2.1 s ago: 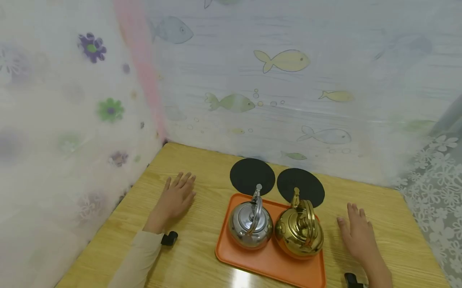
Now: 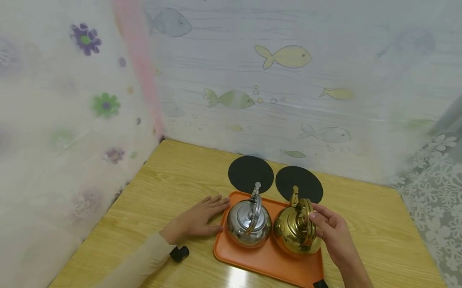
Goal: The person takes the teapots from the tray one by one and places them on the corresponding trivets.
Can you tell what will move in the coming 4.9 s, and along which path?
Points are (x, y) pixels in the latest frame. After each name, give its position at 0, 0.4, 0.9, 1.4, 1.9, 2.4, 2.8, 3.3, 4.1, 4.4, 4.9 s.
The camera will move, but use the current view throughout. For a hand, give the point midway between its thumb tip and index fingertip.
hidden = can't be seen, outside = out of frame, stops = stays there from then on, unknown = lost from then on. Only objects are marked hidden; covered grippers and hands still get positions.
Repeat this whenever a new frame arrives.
gold teapot: (297, 230) (297, 230) (297, 229) (297, 229) (301, 229) (304, 225) (308, 221) (309, 211) (305, 199) (304, 196) (303, 190)
right hand: (308, 208) (306, 210) (307, 209) (310, 208) (314, 209) (317, 207) (319, 202) (321, 195) (318, 180) (318, 177) (317, 171)

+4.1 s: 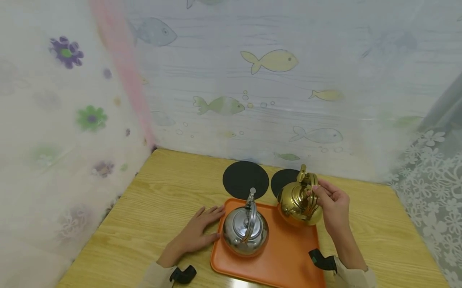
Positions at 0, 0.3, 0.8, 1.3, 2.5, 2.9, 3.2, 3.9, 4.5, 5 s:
gold teapot: (300, 202) (300, 199) (298, 194) (300, 188) stops
right hand: (312, 183) (312, 179) (311, 173) (311, 166) (307, 163) (308, 164) (307, 167) (274, 199) (253, 215) (252, 214)

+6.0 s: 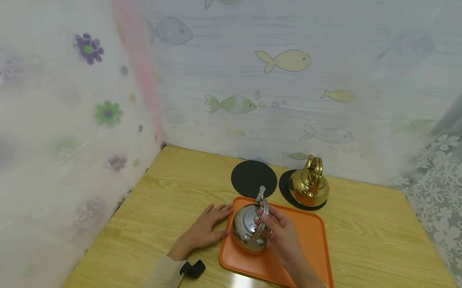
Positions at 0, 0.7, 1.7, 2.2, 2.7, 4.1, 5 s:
silver teapot: (253, 227) (254, 226) (255, 225) (256, 225) (259, 223) (259, 209) (255, 192)
right hand: (260, 209) (259, 208) (258, 207) (260, 208) (265, 205) (267, 191) (262, 172)

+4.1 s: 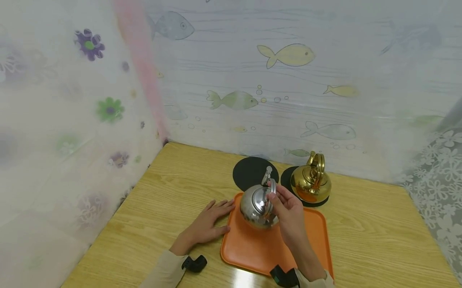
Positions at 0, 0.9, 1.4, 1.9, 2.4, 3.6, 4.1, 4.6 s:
silver teapot: (261, 206) (257, 189) (256, 182) (257, 182) (258, 178) (258, 172) stops
right hand: (268, 188) (263, 169) (261, 164) (262, 162) (263, 160) (260, 152) stops

